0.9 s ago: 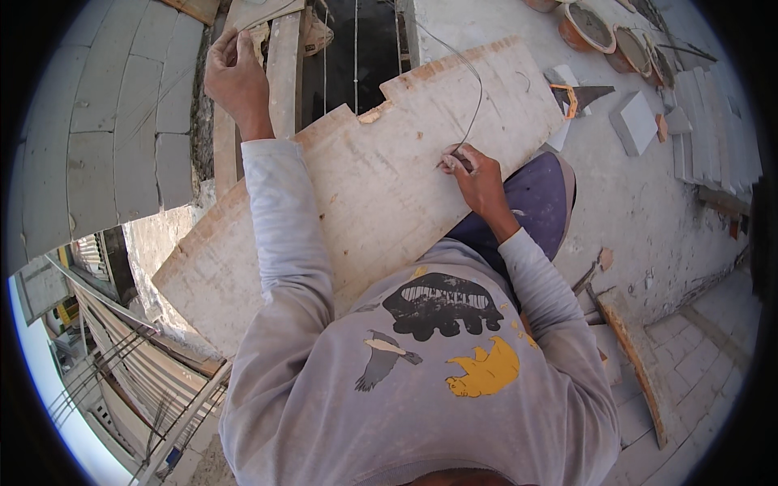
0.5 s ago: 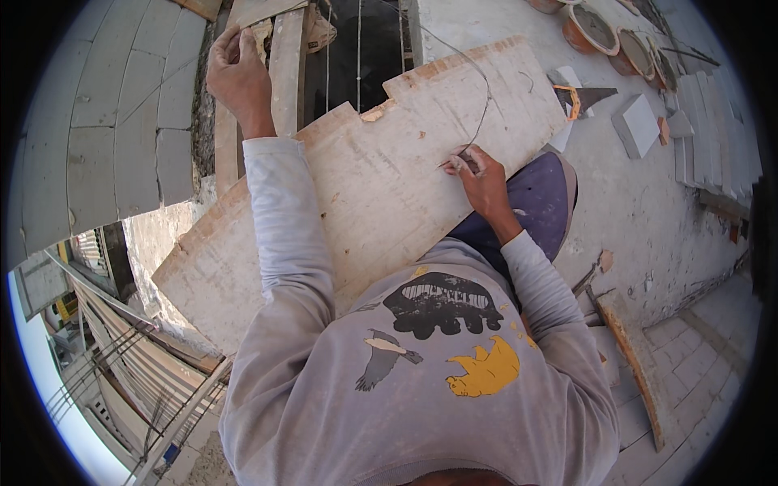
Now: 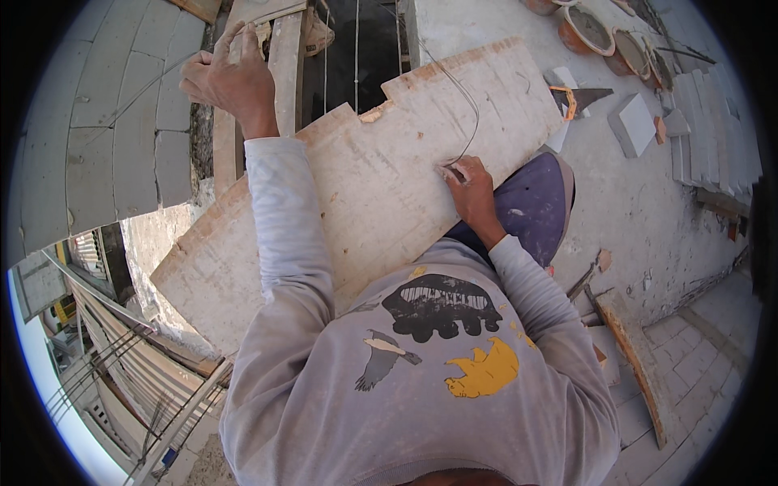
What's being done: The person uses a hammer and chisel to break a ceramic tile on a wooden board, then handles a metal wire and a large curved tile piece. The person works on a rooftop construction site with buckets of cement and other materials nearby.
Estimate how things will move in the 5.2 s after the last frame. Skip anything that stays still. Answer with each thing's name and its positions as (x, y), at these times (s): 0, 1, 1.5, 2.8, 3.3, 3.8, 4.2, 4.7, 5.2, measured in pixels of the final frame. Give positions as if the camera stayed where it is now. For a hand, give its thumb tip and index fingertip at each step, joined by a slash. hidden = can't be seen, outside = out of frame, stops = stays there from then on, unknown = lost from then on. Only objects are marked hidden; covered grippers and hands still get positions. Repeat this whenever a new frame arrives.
large notched plywood board: (365, 194) (365, 194) (365, 194) (365, 194) (365, 194) (365, 194) (365, 194) (365, 194) (385, 201)
thin bent metal wire: (447, 73) (641, 226) (650, 199) (634, 150) (618, 116) (591, 101) (549, 76) (525, 93) (511, 86)
left hand: (254, 30)/(245, 27) (578, 159)/(604, 143) (582, 162)/(594, 141) (545, 111)/(550, 99) (499, 83)/(501, 83) (470, 107)/(466, 109) (444, 111)/(443, 114) (428, 126)/(422, 124) (423, 126)/(420, 122)
right hand: (445, 166)/(446, 162) (452, 135)/(448, 105) (446, 137)/(445, 132) (435, 136)/(432, 129) (438, 137)/(439, 126) (440, 145)/(436, 130) (454, 186)/(450, 171) (443, 169)/(447, 161) (452, 228)/(442, 198)

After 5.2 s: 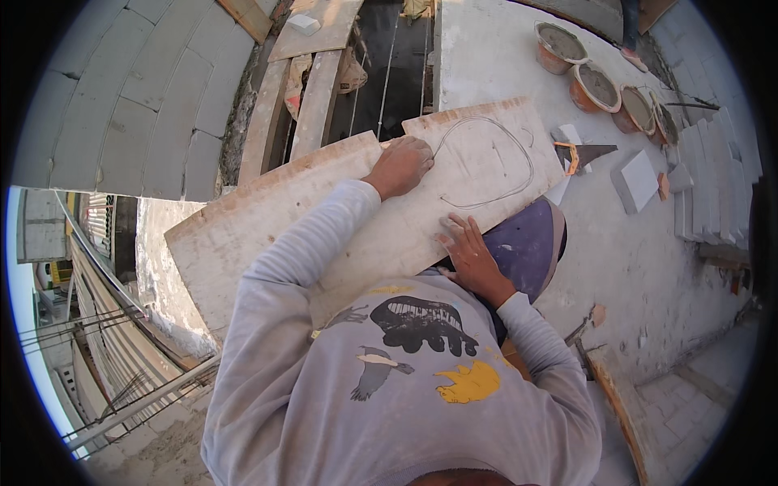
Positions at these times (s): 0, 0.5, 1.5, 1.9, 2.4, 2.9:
large notched plywood board: (387, 219) (400, 205) (605, 30) (604, 33) (628, 39) outside
thin bent metal wire: (511, 134) (516, 73) (526, 66) (530, 64) (479, 74) hidden
left hand: (431, 163)/(429, 160) (459, 123)/(453, 107) (544, 70)/(528, 70) (524, 58)/(504, 79) (386, 85)/(367, 106) (510, 41)/outside
right hand: (446, 259)/(439, 228) (449, 215)/(426, 198) (601, 93)/(608, 82) (598, 100)/(607, 93) (601, 116)/(610, 105) (509, 136)/(525, 100)

